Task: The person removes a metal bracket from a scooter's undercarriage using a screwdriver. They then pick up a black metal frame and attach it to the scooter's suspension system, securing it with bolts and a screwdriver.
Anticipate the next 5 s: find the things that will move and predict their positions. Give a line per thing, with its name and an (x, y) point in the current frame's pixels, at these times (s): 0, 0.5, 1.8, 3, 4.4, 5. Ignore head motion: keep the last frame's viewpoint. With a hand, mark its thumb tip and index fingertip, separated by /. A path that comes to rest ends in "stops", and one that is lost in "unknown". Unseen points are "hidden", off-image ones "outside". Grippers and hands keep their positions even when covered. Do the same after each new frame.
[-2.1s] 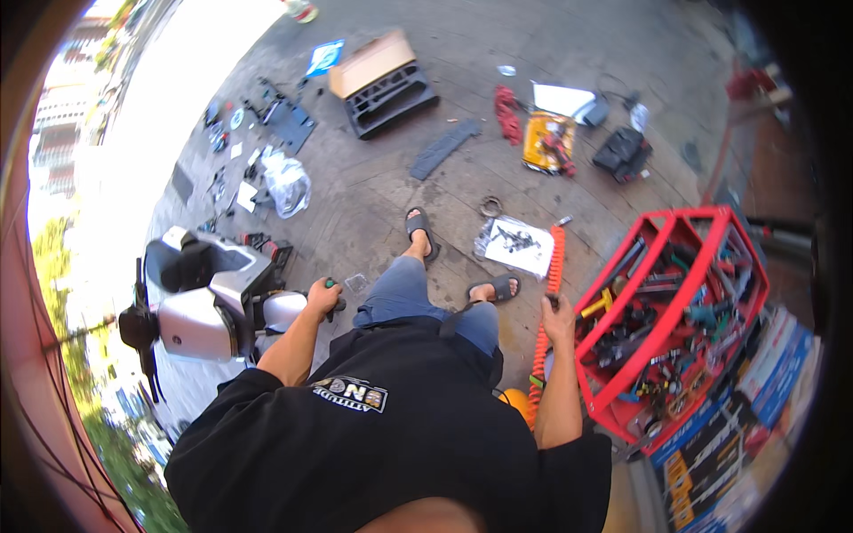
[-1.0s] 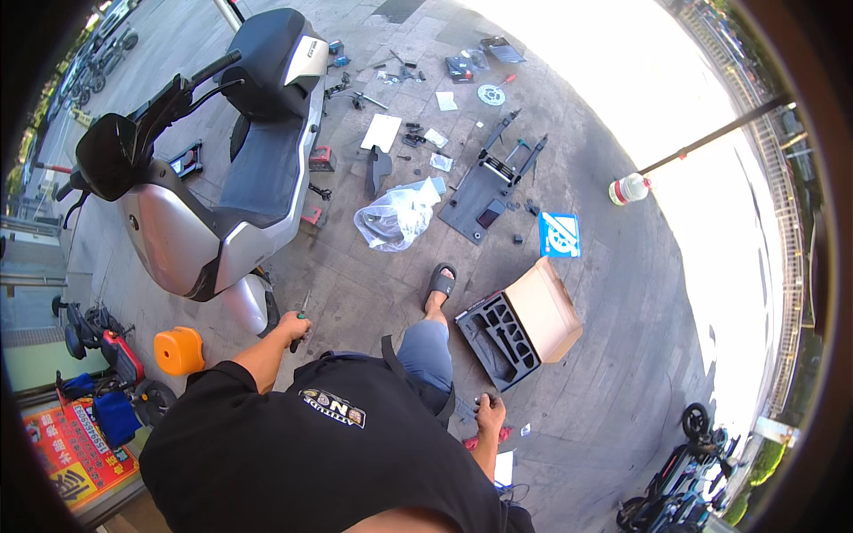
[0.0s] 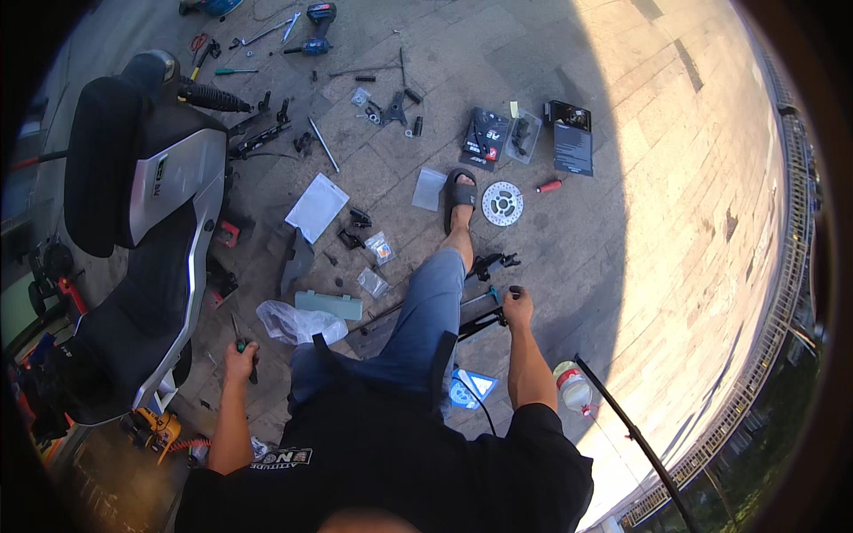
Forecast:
red-handled screwdriver: (546, 188) (544, 196) (298, 138) (284, 142) (281, 131) (275, 123)
green-handled pliers: (241, 345) (299, 304) (342, 187) stops
left hand: (258, 343)/(254, 345) (319, 302)/(310, 302) (360, 192)/(348, 196) (243, 156)/(246, 151) (244, 149)/(243, 142) (241, 148)/(241, 145)
right hand: (512, 294)/(516, 290) (547, 200)/(549, 196) (313, 137)/(306, 131) (291, 148)/(294, 144) (285, 142)/(289, 136) (281, 131)/(281, 125)

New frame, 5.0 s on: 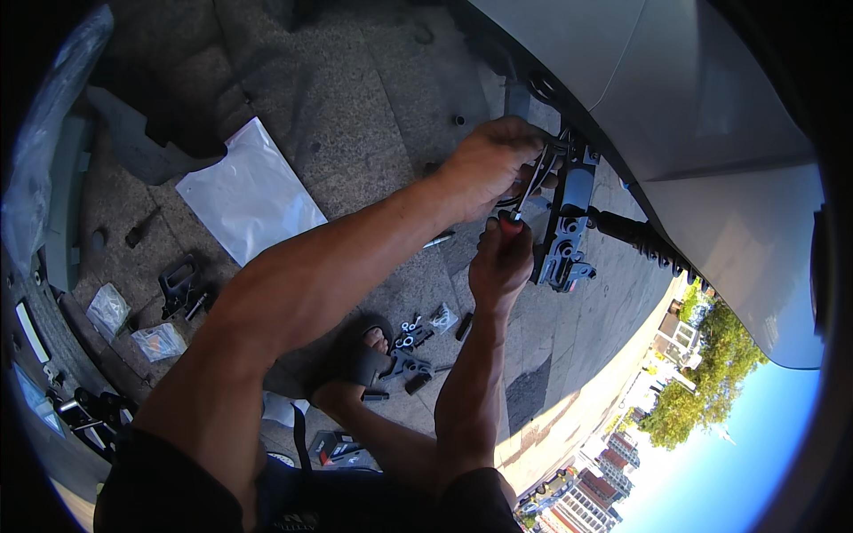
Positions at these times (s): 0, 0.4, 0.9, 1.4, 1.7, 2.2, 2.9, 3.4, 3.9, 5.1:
red-handled screwdriver: (514, 220) (518, 222) (506, 225) (503, 222) (502, 223) (503, 228) (405, 292) (401, 305) stops
black metal swingarm bracket: (570, 213) (570, 213) (570, 213) (570, 213) (570, 213) (570, 213) (570, 213) (545, 155) (537, 148) (541, 176)
brake caliper with black hose: hidden hidden hidden hidden hidden hidden (439, 195) (433, 200) (410, 198) (375, 205)
left hand: (540, 143)/(546, 148) (542, 132)/(548, 140) (536, 126)/(549, 139) (537, 125)/(540, 136) (532, 121)/(540, 136) (531, 123)/(539, 139) (530, 142)/(523, 147) (522, 148)/(509, 147) (518, 146)/(494, 141) (507, 133)/(504, 128)
right hand: (492, 222)/(499, 225) (498, 228)/(498, 232) (493, 231)/(487, 229) (483, 221)/(477, 226) (485, 218)/(475, 229) (491, 226)/(477, 243) (398, 300)/(412, 285) (503, 155)/(542, 141) (509, 153)/(535, 149) (520, 189)/(557, 181)

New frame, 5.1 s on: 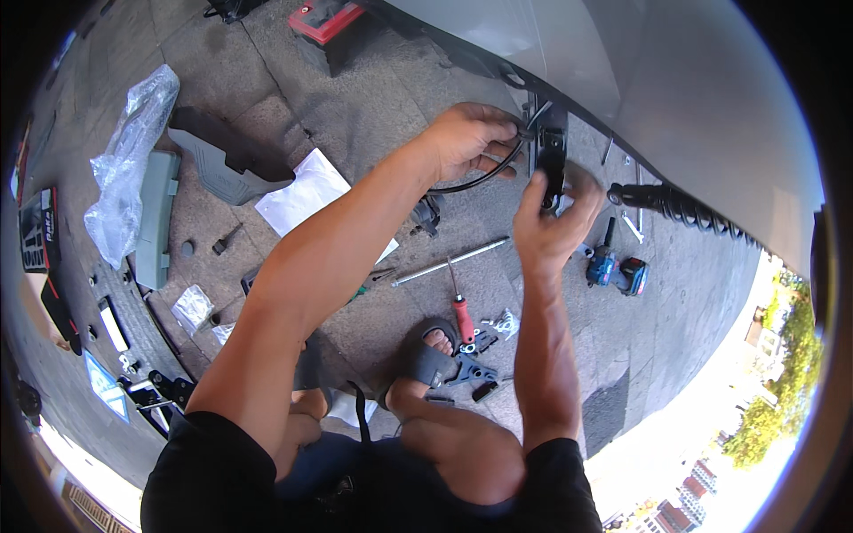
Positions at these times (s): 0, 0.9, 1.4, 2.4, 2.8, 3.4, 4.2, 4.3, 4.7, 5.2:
black metal swingarm bracket: (550, 160) (570, 181) (570, 181) (570, 181) (574, 201) (583, 200) (589, 204) (592, 208) (557, 194) (556, 181)
brake caliper with black hose: (425, 213) hidden hidden (420, 198) (419, 203) (431, 214) (423, 204) (421, 203) (431, 213) (506, 214)
left hand: (516, 129)/(519, 126) (528, 138)/(534, 136) (519, 143)/(531, 136) (530, 144)/(538, 140) (535, 143)/(544, 143) (552, 151)/(554, 146) (548, 145)/(549, 124) (546, 153)/(548, 135) (540, 165)/(537, 132) (563, 169)/(558, 137)
right hand: (535, 176)/(566, 162) (534, 166)/(523, 165) (528, 194)/(517, 184) (528, 270)/(531, 265) (551, 121)/(570, 120) (556, 121)/(564, 114) (549, 119)/(572, 103) (554, 119)/(579, 108) (558, 100)/(562, 96) (508, 241)/(523, 218)

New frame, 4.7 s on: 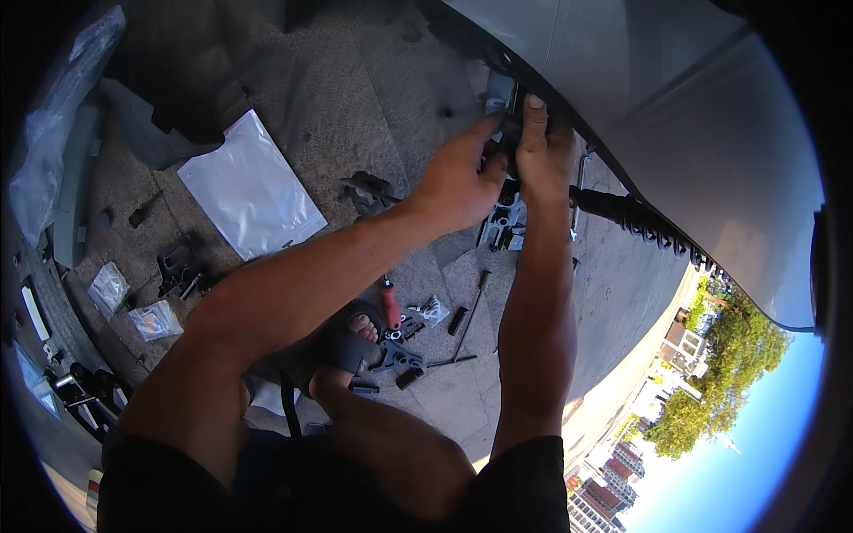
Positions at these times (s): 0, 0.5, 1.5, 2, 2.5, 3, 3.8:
black metal swingarm bracket: (507, 187) (512, 175) (468, 150) (453, 143) (442, 139) (518, 219) (518, 219)
brake caliper with black hose: (369, 192) (448, 200) (551, 218) (498, 203) stops
left hand: (500, 156)/(501, 122) (529, 166)/(527, 131) (498, 126)/(480, 93) (466, 101)/(454, 90) (438, 122)/(397, 68) (549, 453)/(534, 430) (658, 397)/(646, 385)
right hand: (534, 94)/(535, 91) (452, 230)/(470, 208) (528, 181)/(528, 168) (514, 177)/(507, 168) outside (552, 487)/(539, 486) (727, 337)/(717, 333)

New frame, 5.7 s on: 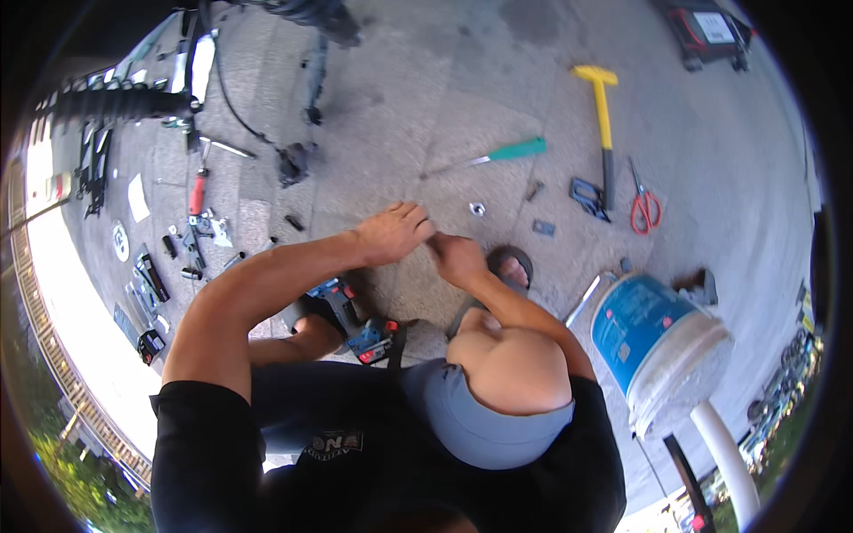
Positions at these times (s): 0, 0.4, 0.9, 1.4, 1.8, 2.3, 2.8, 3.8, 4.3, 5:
red-handled screwdriver: (200, 183) (200, 183) (200, 183) (200, 183) (200, 183) (200, 183) (200, 183) (200, 183) (205, 176) (241, 66)
black metal swingarm bracket: (187, 113) (187, 113) (187, 113) (182, 134) (179, 138) (194, 77) (192, 76) (181, 124) (181, 124) (187, 118)
left hand: (418, 246)/(428, 233) (324, 106)/(326, 100) (168, 61)/(174, 52) (219, 54)/(213, 46) (207, 54)/(211, 57) (210, 7)/outside (205, 5)/outside (183, 139)/(187, 132) (218, 188)/(212, 183) (173, 63)/(177, 52)
right hand: (439, 258)/(442, 252) (573, 303)/(579, 308) (259, 54)/(275, 60) outside (238, 73)/(251, 68) (526, 262)/(530, 260) (545, 322)/(558, 320) (518, 158)/(518, 148) (295, 235)/(299, 219) (254, 31)/(251, 52)

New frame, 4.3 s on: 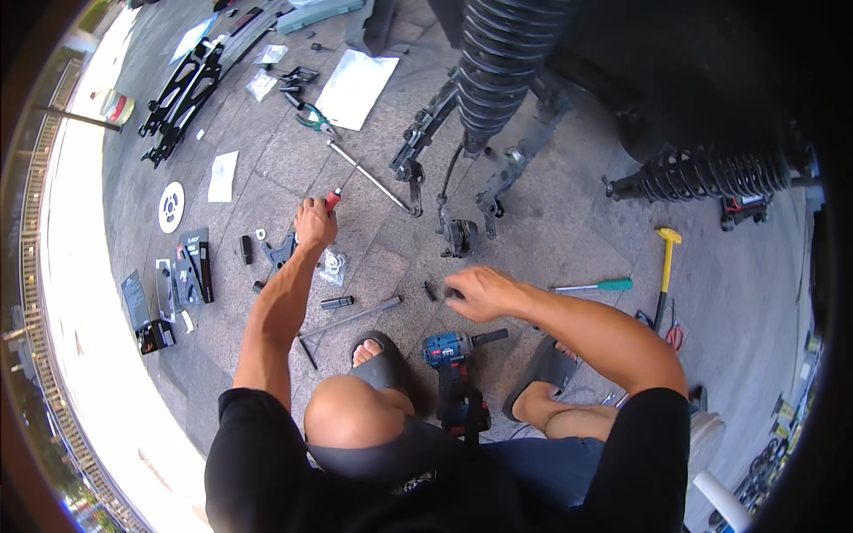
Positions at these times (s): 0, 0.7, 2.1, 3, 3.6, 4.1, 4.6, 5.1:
red-handled screwdriver: (333, 199) (513, 143) (482, 123) (491, 115) (488, 131) (504, 120) (486, 132) (509, 134)
black metal swingarm bracket: (420, 136) (418, 144) (411, 163) (420, 169) (429, 172) (421, 169) (433, 173) (424, 172)
left hand: (334, 217)/(327, 209) (425, 77)/(419, 66) (491, 63)/(494, 49) (506, 63)/(490, 53) (508, 63)/(491, 51) (510, 61)/(485, 54) (507, 64)/(490, 44) (512, 70)/(496, 47)
right hand: (449, 305)/(450, 290) (517, 114)/(494, 125) (495, 76)/(470, 94) (486, 85)/(474, 87) (491, 79)/(478, 88) (500, 90)/(488, 85) (490, 80)/(472, 88) (508, 94)/(495, 94)

